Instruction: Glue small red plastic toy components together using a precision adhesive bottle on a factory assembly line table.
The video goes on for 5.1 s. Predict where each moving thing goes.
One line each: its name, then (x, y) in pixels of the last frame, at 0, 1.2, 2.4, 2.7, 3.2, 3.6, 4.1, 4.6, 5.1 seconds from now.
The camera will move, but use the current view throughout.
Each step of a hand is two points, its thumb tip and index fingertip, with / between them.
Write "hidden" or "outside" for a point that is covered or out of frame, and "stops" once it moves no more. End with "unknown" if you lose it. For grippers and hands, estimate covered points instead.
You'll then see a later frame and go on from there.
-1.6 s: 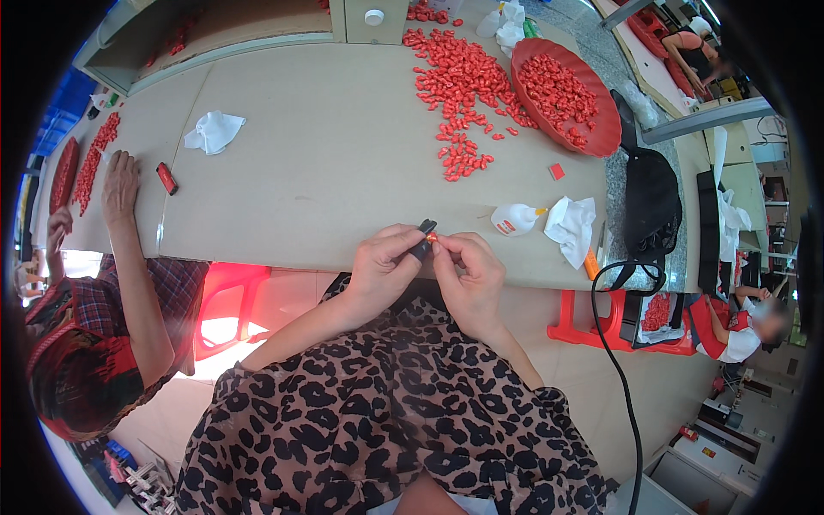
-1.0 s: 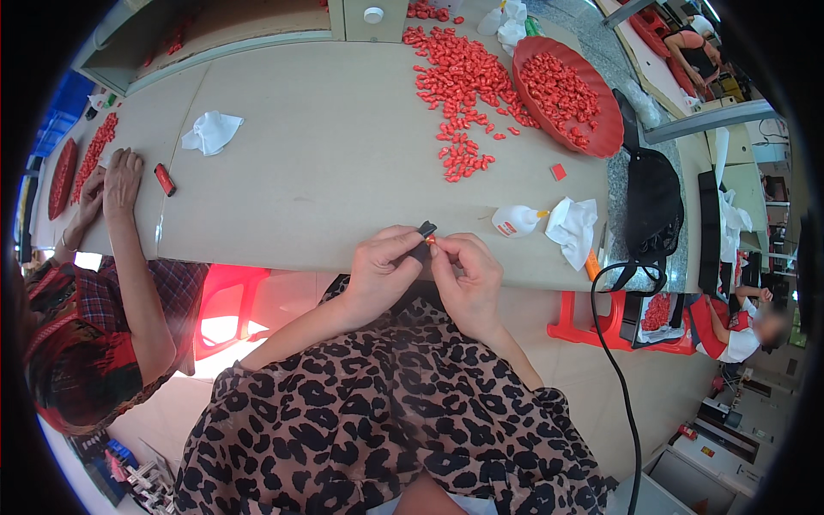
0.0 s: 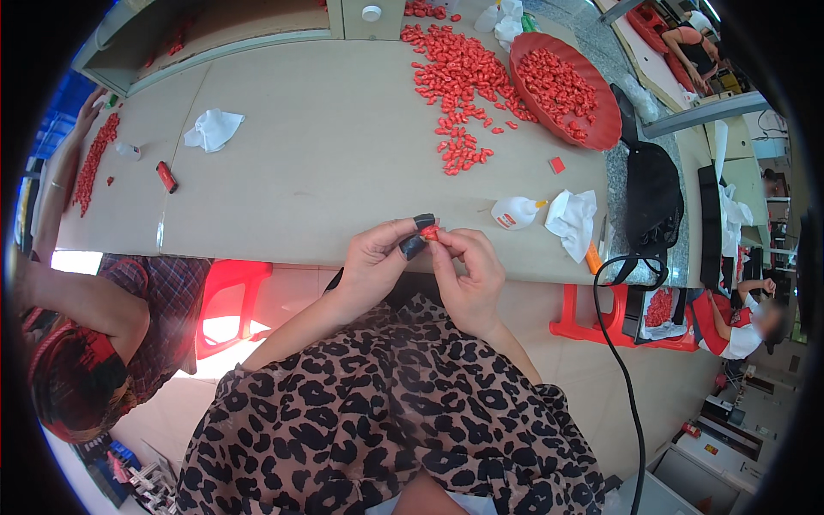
left hand: (419, 241)/(432, 221) (415, 241)/(430, 226) (420, 247)/(433, 241) (419, 247)/(433, 242) (423, 237)/(435, 228) (422, 242)/(436, 232) (419, 230)/(432, 223) stops
right hand: (441, 248)/(444, 236) (448, 247)/(440, 242) (447, 240)/(441, 242) (442, 240)/(438, 243) (451, 226)/(444, 235) (445, 230)/(442, 235) (449, 223)/(443, 233) unknown

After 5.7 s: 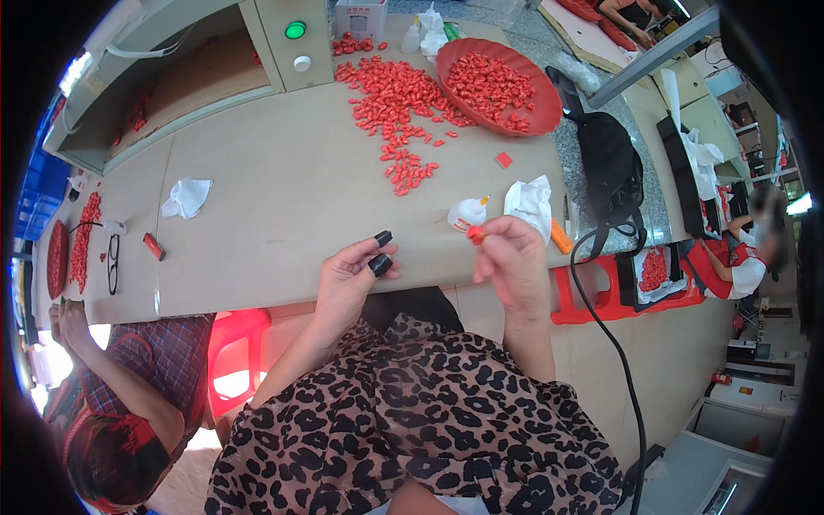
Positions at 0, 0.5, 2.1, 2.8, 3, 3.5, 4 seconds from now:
small red plastic toy piece: (475, 234) (508, 192) (390, 311) stops
left hand: (384, 261)/(387, 239) (388, 259)/(393, 242) (378, 317)/(383, 299) (379, 318)/(382, 304) (378, 320)/(382, 306) (376, 321)/(381, 307) (378, 316)/(384, 301)
right hand: (489, 238)/(484, 233) (520, 205)/(520, 197) (411, 313)/(405, 305) (404, 310)/(401, 309) (406, 315)/(402, 311) (411, 315)/(404, 305) (408, 307)/(403, 305)

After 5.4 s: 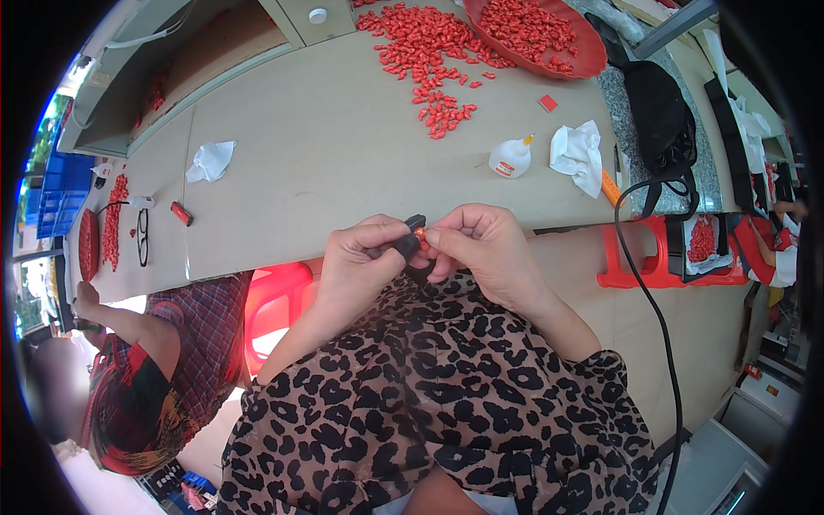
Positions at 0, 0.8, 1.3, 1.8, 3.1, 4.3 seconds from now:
small red plastic toy piece: (420, 234) (421, 238) (422, 235) (423, 232) (438, 229) (440, 224)
left hand: (406, 248)/(422, 234) (409, 255)/(422, 239) (412, 255)/(423, 237) (416, 253)/(424, 235) (423, 231)/(441, 224) (429, 234)/(433, 216)
right hand: (436, 233)/(431, 238) (432, 240)/(429, 245) (433, 237)/(430, 242) (434, 234)/(431, 239) (459, 220)/(455, 234) (457, 233)/(451, 226)

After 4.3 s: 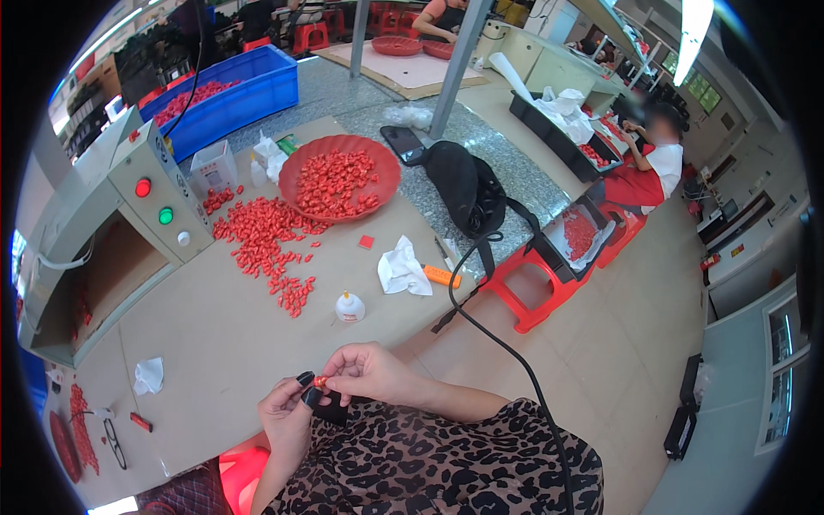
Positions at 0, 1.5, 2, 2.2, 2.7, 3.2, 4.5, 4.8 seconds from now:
small red plastic toy piece: (319, 382) (367, 186) (354, 200) (336, 225) (323, 294) (326, 300) stops
left hand: (316, 392)/(313, 378) (321, 371)/(321, 351) (320, 371)/(320, 352) (308, 355)/(309, 340) (314, 305)/(309, 279) (318, 312)/(322, 288) (320, 316)/(319, 291) (323, 319)/(319, 294)
right hand: (332, 384)/(327, 381) (374, 187)/(379, 185) (358, 197)/(358, 199) (347, 221)/(346, 221) (337, 288)/(334, 281) (339, 297)/(341, 289) (343, 306)/(338, 294) (344, 308)/(339, 297)

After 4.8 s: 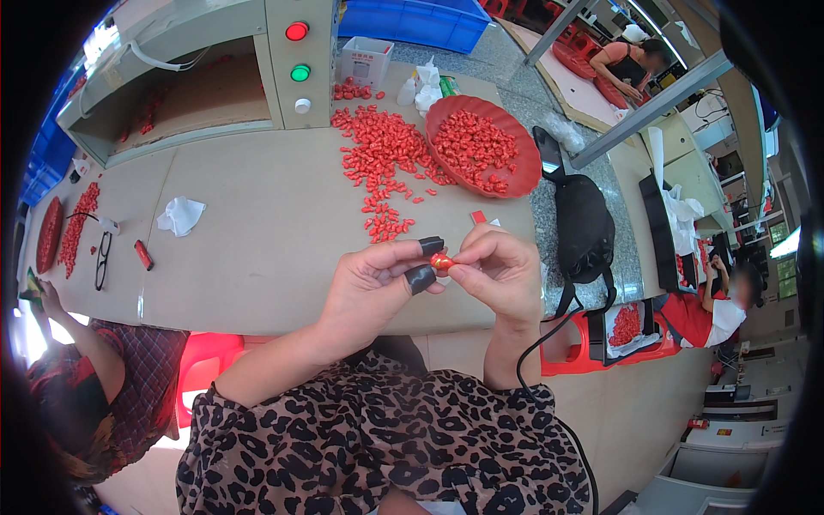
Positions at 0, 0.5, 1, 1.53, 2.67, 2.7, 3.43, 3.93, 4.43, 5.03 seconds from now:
small red plastic toy piece: (442, 263) (440, 262) (439, 265) (309, 176) hidden hidden hidden hidden hidden hidden
white glue bottle with red label: (438, 271) (438, 271) (438, 271) (438, 271) (438, 271) (438, 271) (438, 271) (443, 255) (430, 95) (404, 95)
left hand: (431, 274)/(441, 247) (429, 276)/(442, 248) (432, 285)/(440, 252) (298, 183)/(308, 171) (272, 74)/(274, 69) (269, 73)/(271, 67) (233, 105)/(247, 83) (268, 102)/(295, 102) (281, 184)/(280, 163) (289, 210)/(285, 187)
right hand: (456, 276)/(461, 264) (455, 278)/(460, 266) (451, 284)/(457, 271) (505, 250)/(504, 249) (489, 278)/(490, 276) (489, 279)/(490, 277) (452, 310)/(470, 268) (442, 268)/(454, 250) (426, 105)/(443, 94) (398, 106)/(415, 94)

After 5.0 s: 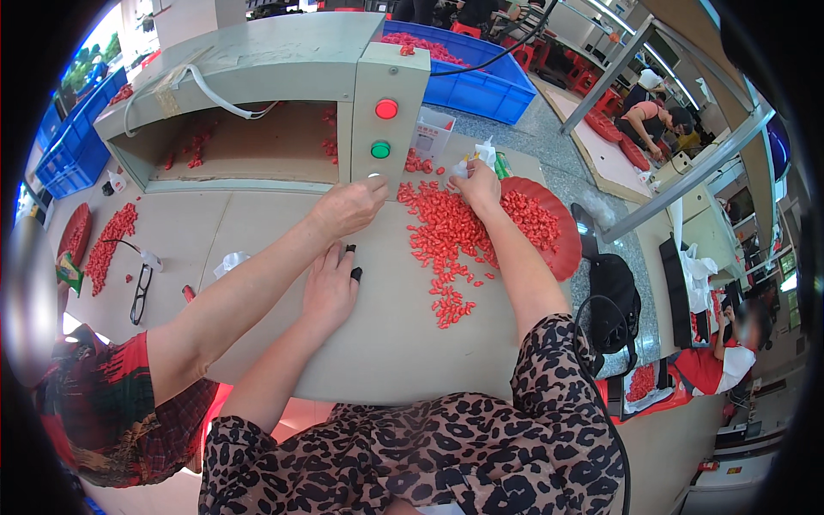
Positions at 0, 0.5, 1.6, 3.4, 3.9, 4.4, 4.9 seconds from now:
translucent glue bottle with yellow tip: hidden hidden (475, 232) (466, 407) stops
orange lighter: hidden hidden hidden (520, 421) (506, 410) stops
left hand: (350, 280)/(347, 256) (347, 281)/(344, 259) (348, 276)/(352, 253) (463, 419)/(467, 406) stops
right hand: (454, 181)/(469, 169) (452, 183)/(466, 172) (484, 236)/(484, 223) (529, 407)/(509, 415) (511, 405)/(507, 412) stops

